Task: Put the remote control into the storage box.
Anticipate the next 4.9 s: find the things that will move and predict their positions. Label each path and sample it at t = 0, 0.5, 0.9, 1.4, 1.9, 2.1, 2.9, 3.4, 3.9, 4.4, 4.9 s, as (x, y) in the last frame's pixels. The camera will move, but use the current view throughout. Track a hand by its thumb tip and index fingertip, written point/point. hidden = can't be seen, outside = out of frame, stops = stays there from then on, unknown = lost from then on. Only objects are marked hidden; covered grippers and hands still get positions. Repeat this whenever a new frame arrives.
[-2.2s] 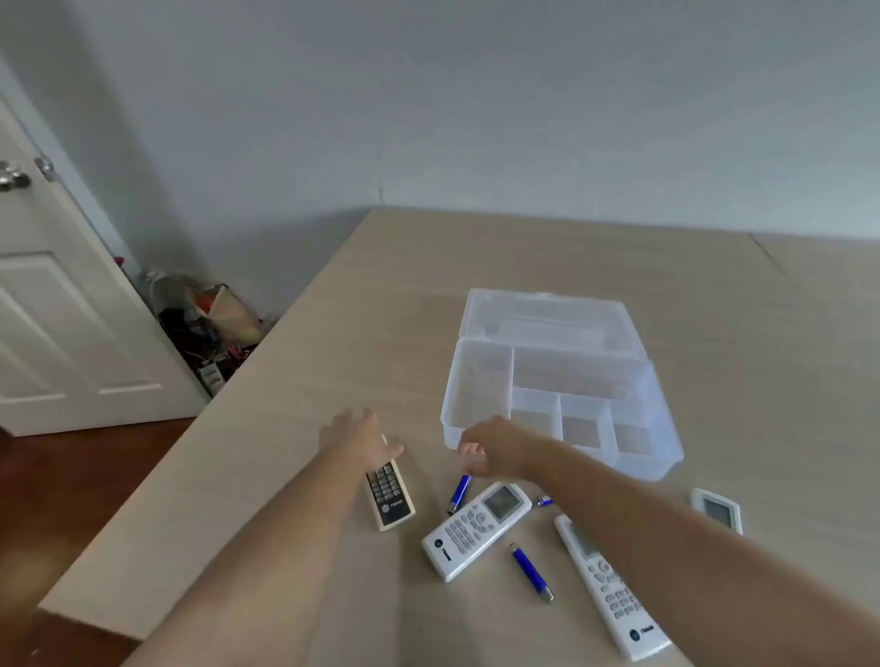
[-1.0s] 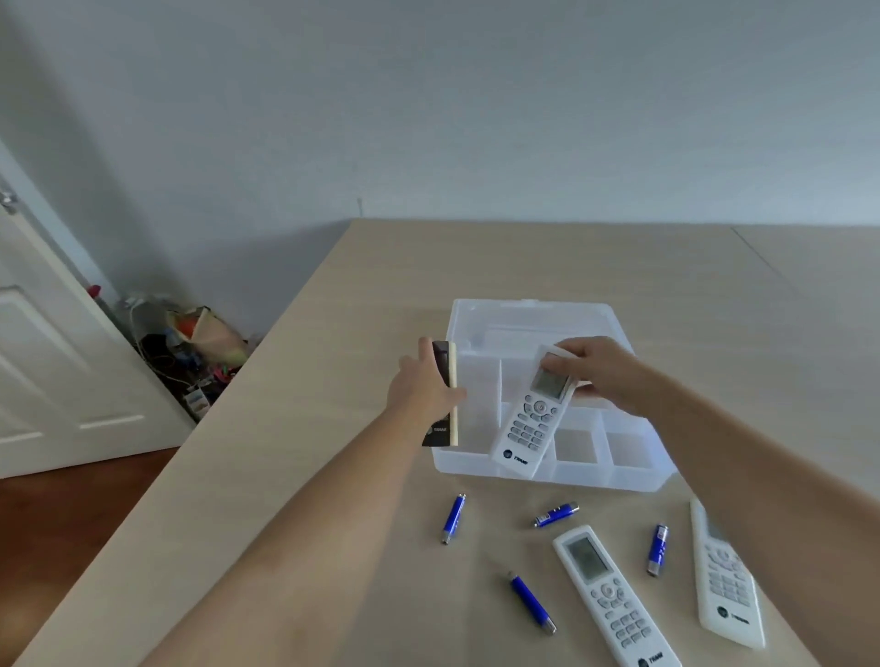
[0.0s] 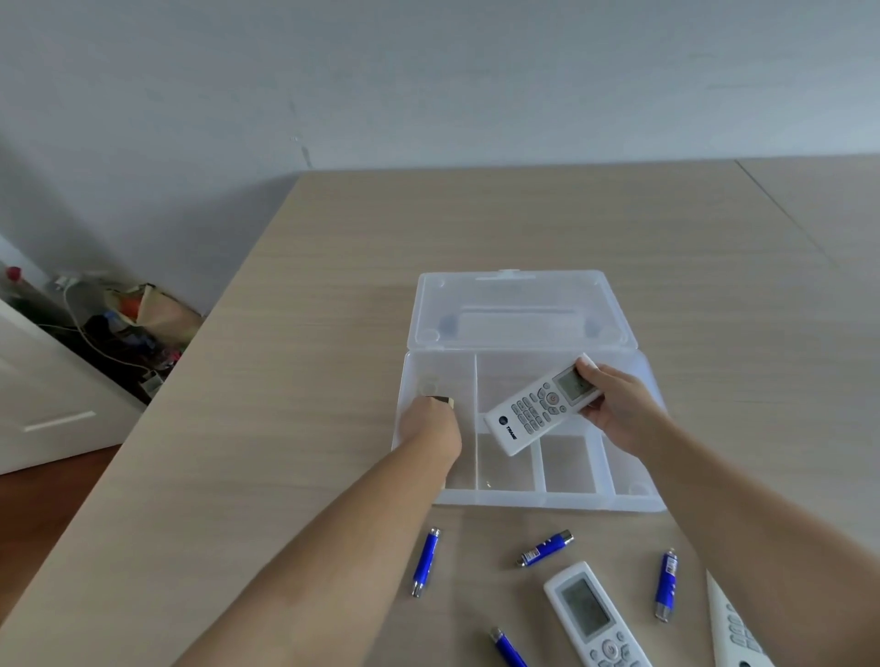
black and cream remote control: (444, 410) (437, 449) stops
white remote control: (545, 404) (551, 381) (531, 387) (532, 386) (534, 401) stops
white remote control: (605, 635) (605, 635) (605, 635) (605, 635) (605, 635) (610, 645) (628, 580) (488, 440) (472, 351) (481, 361) (521, 350)
white remote control: (736, 629) (736, 629) (736, 629) (736, 629) (736, 629) (780, 648) (866, 595) (654, 405) (544, 371) (539, 378) (545, 398)
left hand: (435, 441)/(426, 428) (482, 398)/(474, 400) (465, 401)/(472, 407) (479, 388)/(478, 399) (629, 550)/(631, 522) (589, 652)/(617, 566) (688, 593)/(690, 590) (529, 477)/(528, 453) (497, 358)/(491, 336) (507, 370)/(501, 349) (535, 374)/(534, 326)
right hand: (575, 361)/(568, 373) (583, 366)/(587, 370) (534, 383)/(558, 389) (538, 395)/(574, 395) (748, 447)/(746, 455) (747, 557)/(770, 551) (772, 495)/(775, 505) (675, 369)/(683, 382) (576, 368)/(574, 374) (534, 396)/(578, 384) (629, 358)/(648, 342)

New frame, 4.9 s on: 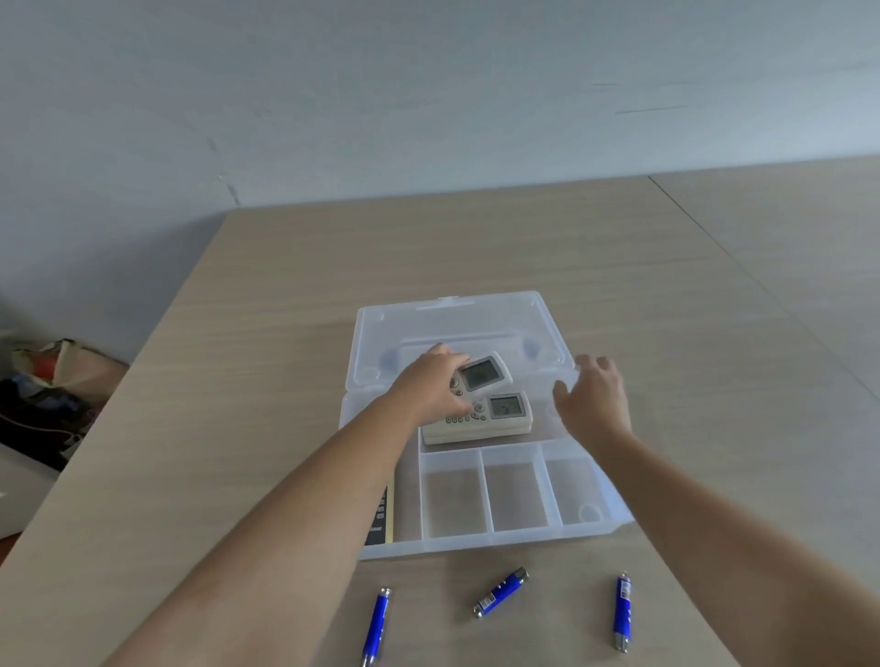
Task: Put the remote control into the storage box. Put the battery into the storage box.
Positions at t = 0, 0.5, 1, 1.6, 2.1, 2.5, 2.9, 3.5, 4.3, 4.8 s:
white remote control: (461, 381) (484, 409) (482, 405) (473, 402) stops
blue battery: (377, 626) (377, 626) (377, 626) (397, 610) (417, 595) (487, 487) (523, 459) (519, 452) (583, 509) (600, 509)
blue battery: (500, 591) (500, 591) (500, 591) (500, 591) (522, 594) (595, 477) (590, 462) (595, 479) (601, 500) (601, 500)
left hand: (473, 408)/(469, 357) (485, 422)/(495, 385) (486, 410)/(486, 377) (405, 610)/(373, 593) (426, 587)/(404, 612) (489, 468)/(490, 471) (520, 440)/(522, 445) (521, 457)/(522, 443) (580, 465)/(577, 447) (582, 480)/(588, 493)
right hand: (563, 381)/(580, 362) (596, 409)/(600, 422) (573, 399)/(585, 381) (519, 610)/(494, 579) (529, 598)/(518, 590) (611, 465)/(605, 450) (595, 445)/(593, 431) (602, 471)/(600, 485) (633, 464)/(628, 447) (631, 490)/(620, 476)

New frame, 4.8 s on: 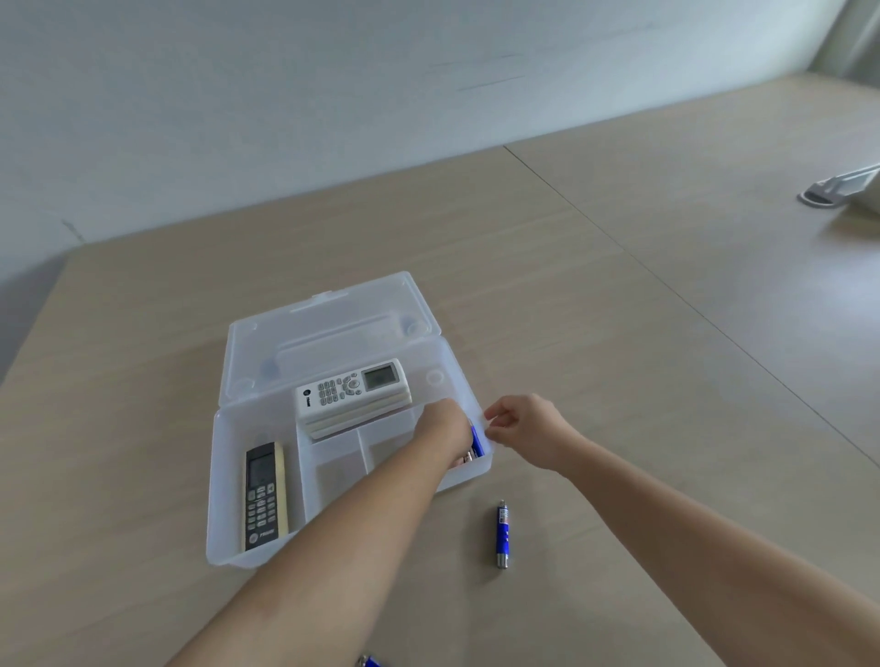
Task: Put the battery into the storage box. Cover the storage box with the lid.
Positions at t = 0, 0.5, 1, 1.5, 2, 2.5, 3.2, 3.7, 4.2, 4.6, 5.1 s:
blue battery: (503, 535) (503, 535) (476, 535) (469, 440) (444, 446) (447, 443) (451, 446) stops
blue battery: (369, 662) (369, 662) outside (366, 476) (368, 442) (375, 451) hidden hidden (443, 452) stops
left hand: (453, 432)/(454, 441) (409, 563)/(398, 567) outside/(378, 658) (364, 494)/(373, 468) (373, 441)/(366, 417) (382, 432)/(377, 422) (434, 428)/(446, 432) unknown
right hand: (490, 428)/(484, 419) (520, 485)/(527, 497) (473, 545)/(486, 548) (480, 433)/(470, 422) (430, 427)/(434, 421) (463, 431)/(456, 440) (494, 432)/(476, 420) (492, 424)/(477, 418) (486, 388)/(473, 385) (422, 304)/(425, 297) (429, 323)/(438, 306)

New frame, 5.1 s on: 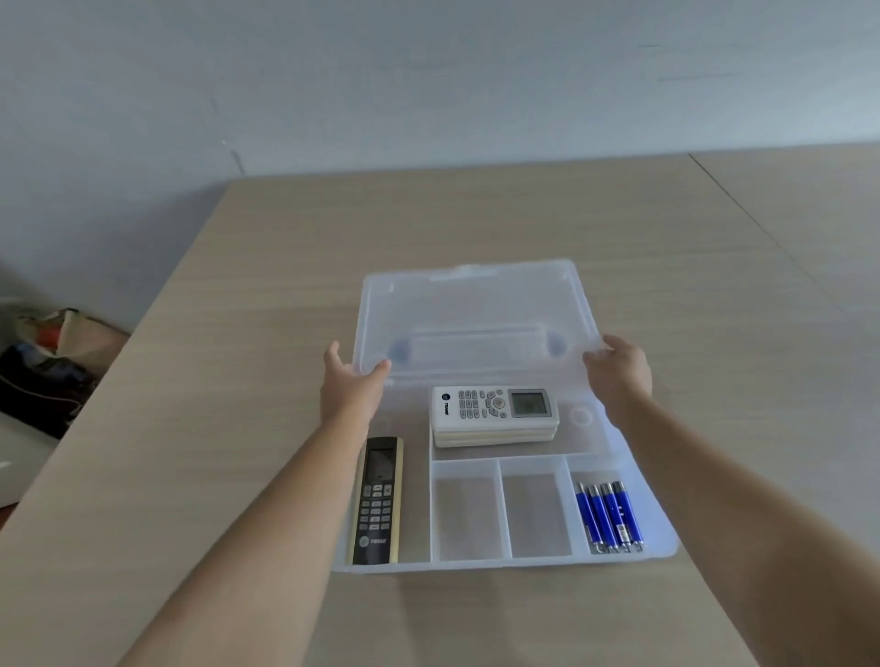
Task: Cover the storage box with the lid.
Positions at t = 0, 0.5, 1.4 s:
clear plastic storage box lid: (476, 322) (482, 311) (494, 503)
left hand: (384, 358)/(332, 341) (381, 275)/(328, 277) (402, 600)/(398, 503)
right hand: (595, 355)/(605, 336) (619, 264)/(653, 238) (610, 619)/(587, 556)

